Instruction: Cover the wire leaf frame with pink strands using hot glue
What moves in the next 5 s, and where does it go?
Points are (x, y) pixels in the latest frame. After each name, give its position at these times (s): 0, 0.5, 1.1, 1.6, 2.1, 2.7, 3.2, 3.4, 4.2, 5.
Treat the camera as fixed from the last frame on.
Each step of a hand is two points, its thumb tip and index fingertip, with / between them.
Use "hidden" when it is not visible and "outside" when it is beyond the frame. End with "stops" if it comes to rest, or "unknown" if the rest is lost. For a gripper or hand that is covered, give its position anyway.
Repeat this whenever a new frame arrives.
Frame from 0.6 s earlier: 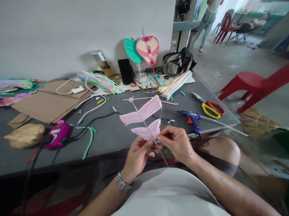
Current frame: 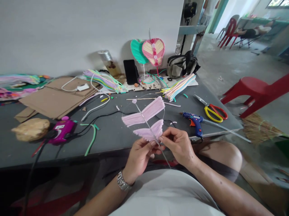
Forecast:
left hand: (157, 142)/(158, 143) (158, 142)/(159, 143) (158, 143)/(160, 143) (158, 143)/(160, 143) (158, 144)/(159, 144) (160, 151)/(158, 146) (158, 150)/(156, 147) (158, 150)/(155, 147) (158, 148)/(156, 147) (157, 146)/(155, 144)
right hand: (159, 138)/(163, 142) (158, 138)/(162, 142) (158, 139)/(162, 143) (159, 139)/(163, 143) (158, 141)/(162, 145) (156, 143)/(161, 147) (154, 143)/(158, 148) (153, 143)/(158, 147) (156, 141)/(164, 138) (156, 140)/(164, 136)

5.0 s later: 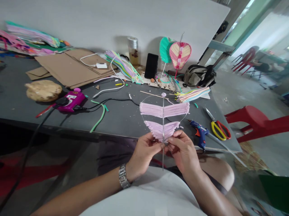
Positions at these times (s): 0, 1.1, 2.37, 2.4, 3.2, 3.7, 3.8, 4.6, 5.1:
wire leaf frame with pink strands: (163, 119) (169, 116) (174, 119) (174, 119) (176, 119) (175, 119) (175, 119) (177, 121) (178, 120)
left hand: (170, 145)/(166, 142) (169, 142)/(163, 137) (168, 140)/(159, 145) (168, 140)/(159, 145) (168, 141)/(161, 143) (166, 137)/(159, 142) (166, 137)/(159, 142) (169, 137)/(162, 143) (171, 140)/(164, 143)
right hand: (169, 138)/(175, 137) (167, 139)/(168, 140) (175, 137)/(175, 142) (175, 137)/(175, 142) (177, 137)/(177, 142) (175, 137)/(175, 144) (174, 138)/(174, 142) (166, 140)/(167, 140) (169, 140)/(170, 141)

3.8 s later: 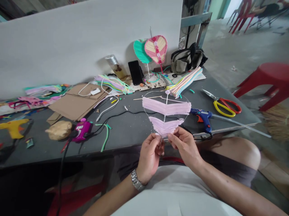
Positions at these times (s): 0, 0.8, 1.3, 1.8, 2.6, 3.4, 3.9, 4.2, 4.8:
wire leaf frame with pink strands: (165, 115) (168, 116) (169, 115) (176, 117) (177, 117) (169, 120) (164, 119) (163, 119) (160, 119)
left hand: (161, 135)/(158, 142) (163, 135)/(161, 142) (166, 137)/(162, 141) (167, 138)/(165, 142) (165, 140)/(164, 142) (164, 136)/(162, 139) (163, 137)/(161, 139) (162, 137)/(161, 140) (148, 135)/(141, 128)
right hand: (167, 134)/(171, 138) (163, 138)/(165, 138) (165, 137)/(168, 138) (168, 135)/(173, 142) (169, 134)/(175, 145) (162, 142)/(167, 142) (164, 142)/(168, 142) (164, 142)/(167, 142) (172, 140)/(174, 141)

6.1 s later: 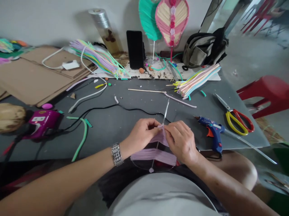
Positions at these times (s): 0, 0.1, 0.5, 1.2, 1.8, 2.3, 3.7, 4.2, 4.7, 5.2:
wire leaf frame with pink strands: (157, 149) (158, 149) (160, 146) (160, 147) (160, 149) (161, 149) (160, 151) (159, 161) (157, 191) (155, 202)
left hand: (165, 127)/(163, 131) (165, 128)/(163, 133) (162, 125)/(161, 130) (161, 125)/(159, 131) (162, 127)/(159, 131) (163, 127)/(158, 132) (159, 130)/(157, 133) (161, 137)/(157, 141) (162, 156)/(157, 159) (159, 168)/(154, 166)
right hand: (167, 128)/(164, 132) (167, 129)/(164, 133) (169, 127)/(164, 131) (168, 128)/(163, 132) (169, 129)/(163, 133) (171, 131)/(164, 134) (172, 128)/(174, 128) (174, 129)/(176, 135) (178, 142)/(184, 150) (174, 161)/(175, 167)

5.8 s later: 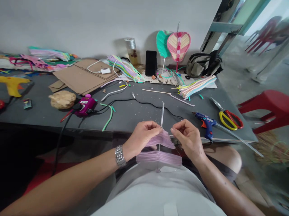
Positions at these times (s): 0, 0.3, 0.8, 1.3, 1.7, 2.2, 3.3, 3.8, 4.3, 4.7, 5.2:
left hand: (164, 130)/(160, 133) (162, 128)/(160, 132) (162, 127)/(159, 128) (162, 129)/(159, 130) (161, 129)/(159, 130) (157, 130)/(159, 129) (164, 134)/(162, 132) (165, 132)/(164, 132) stops
right hand: (171, 128)/(175, 131) (171, 127)/(173, 132) (172, 129)/(173, 131) (169, 133)/(165, 134) (167, 133)/(167, 135) (167, 133)/(166, 136) (163, 132)/(167, 136) (167, 133)/(165, 134) (170, 131)/(165, 134) stops

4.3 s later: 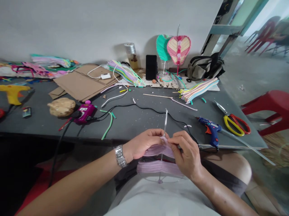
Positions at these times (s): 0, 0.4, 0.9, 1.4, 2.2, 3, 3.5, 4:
left hand: (169, 142)/(166, 142) (171, 142)/(166, 143) (170, 143)/(165, 145) (171, 143)/(165, 145) (168, 143)/(164, 146) (166, 143)/(162, 145) stops
right hand: (173, 141)/(168, 144) (174, 142)/(168, 143) (172, 142)/(169, 144) (172, 142)/(169, 145) (170, 142)/(167, 145) (169, 142)/(167, 148) (169, 144)/(162, 145) (170, 142)/(161, 145)

